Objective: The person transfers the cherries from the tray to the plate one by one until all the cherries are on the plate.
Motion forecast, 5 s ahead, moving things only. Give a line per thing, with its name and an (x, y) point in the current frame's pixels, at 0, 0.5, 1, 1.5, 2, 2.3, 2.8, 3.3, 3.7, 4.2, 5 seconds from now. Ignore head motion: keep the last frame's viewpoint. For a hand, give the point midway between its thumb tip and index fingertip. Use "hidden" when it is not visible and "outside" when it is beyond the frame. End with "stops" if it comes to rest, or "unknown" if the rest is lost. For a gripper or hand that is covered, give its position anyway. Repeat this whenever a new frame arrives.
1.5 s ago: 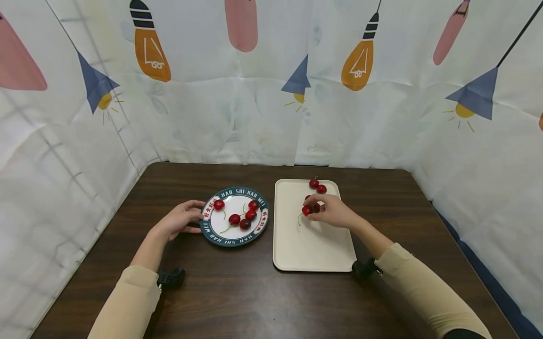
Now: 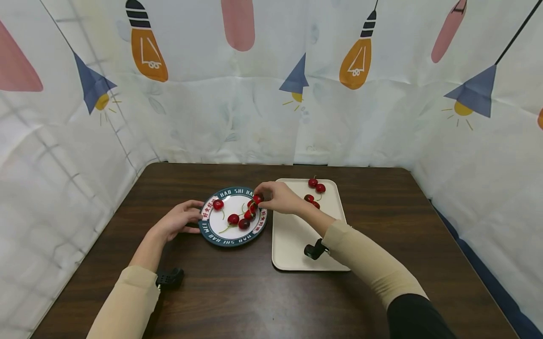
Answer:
red cherry: (258, 200) (251, 197) (227, 204) stops
right hand: (247, 201) (239, 198) (241, 198) (257, 201) (274, 199) (283, 198) (298, 200) (306, 205) stops

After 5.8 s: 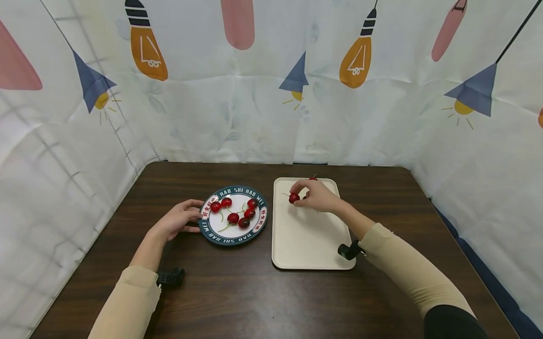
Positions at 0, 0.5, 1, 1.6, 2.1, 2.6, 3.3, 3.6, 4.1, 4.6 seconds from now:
red cherry: (294, 198) (277, 201) (259, 204) (243, 206) (239, 211) stops
right hand: (285, 200) (266, 203) (248, 206) (232, 208) (242, 203) (258, 201) (279, 197) (289, 195) (300, 199) (299, 203)

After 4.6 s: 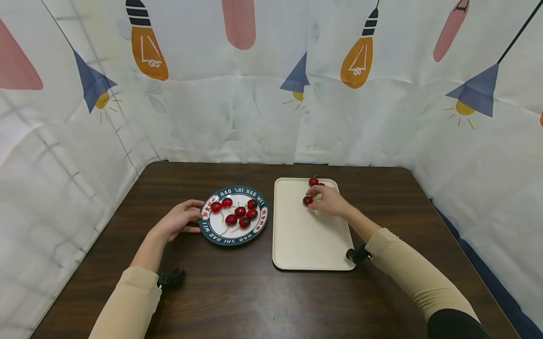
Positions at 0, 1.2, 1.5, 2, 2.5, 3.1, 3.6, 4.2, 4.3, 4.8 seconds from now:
red cherry: (308, 201) (289, 193) (279, 193) (268, 194) (255, 197) (242, 198) stops
right hand: (300, 203) (280, 196) (269, 195) (256, 197) (244, 200) (231, 201) (229, 198) (244, 198) (247, 198) (263, 197)

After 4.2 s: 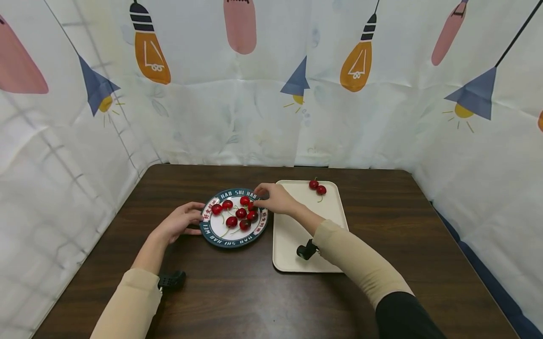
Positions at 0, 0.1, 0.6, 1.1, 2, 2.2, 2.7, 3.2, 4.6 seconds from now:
red cherry: (322, 190) (322, 190) (322, 190) (322, 190) (322, 190) (320, 189) (321, 190) (321, 191) (297, 187)
right hand: (244, 200) (247, 200) (263, 199) (281, 198) (310, 191) (314, 189) (315, 189) (313, 191) (289, 188)

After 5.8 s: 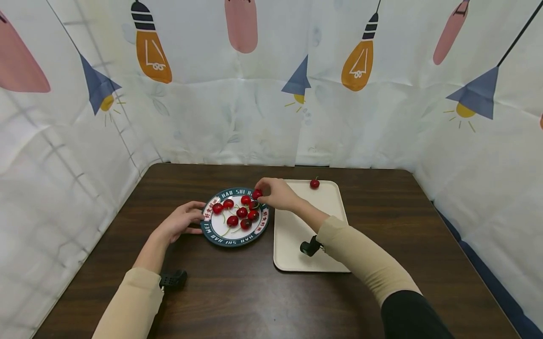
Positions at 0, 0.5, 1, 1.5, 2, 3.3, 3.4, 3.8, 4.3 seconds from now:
red cherry: (257, 194) (245, 198) (239, 201) stops
right hand: (247, 196) (234, 199) (228, 198) (241, 195) (259, 192) (302, 181) (303, 181) stops

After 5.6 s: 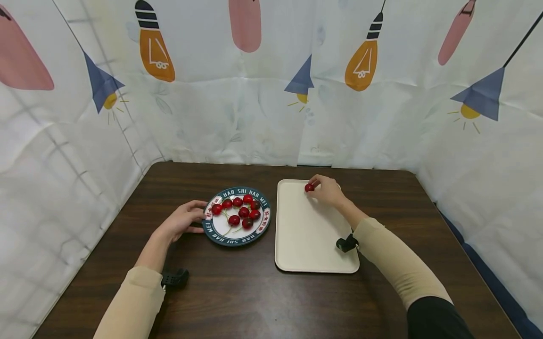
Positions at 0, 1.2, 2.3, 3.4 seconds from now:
red cherry: (309, 188) (281, 193) (247, 206) (231, 211)
right hand: (301, 189) (272, 196) (236, 208) (235, 205)

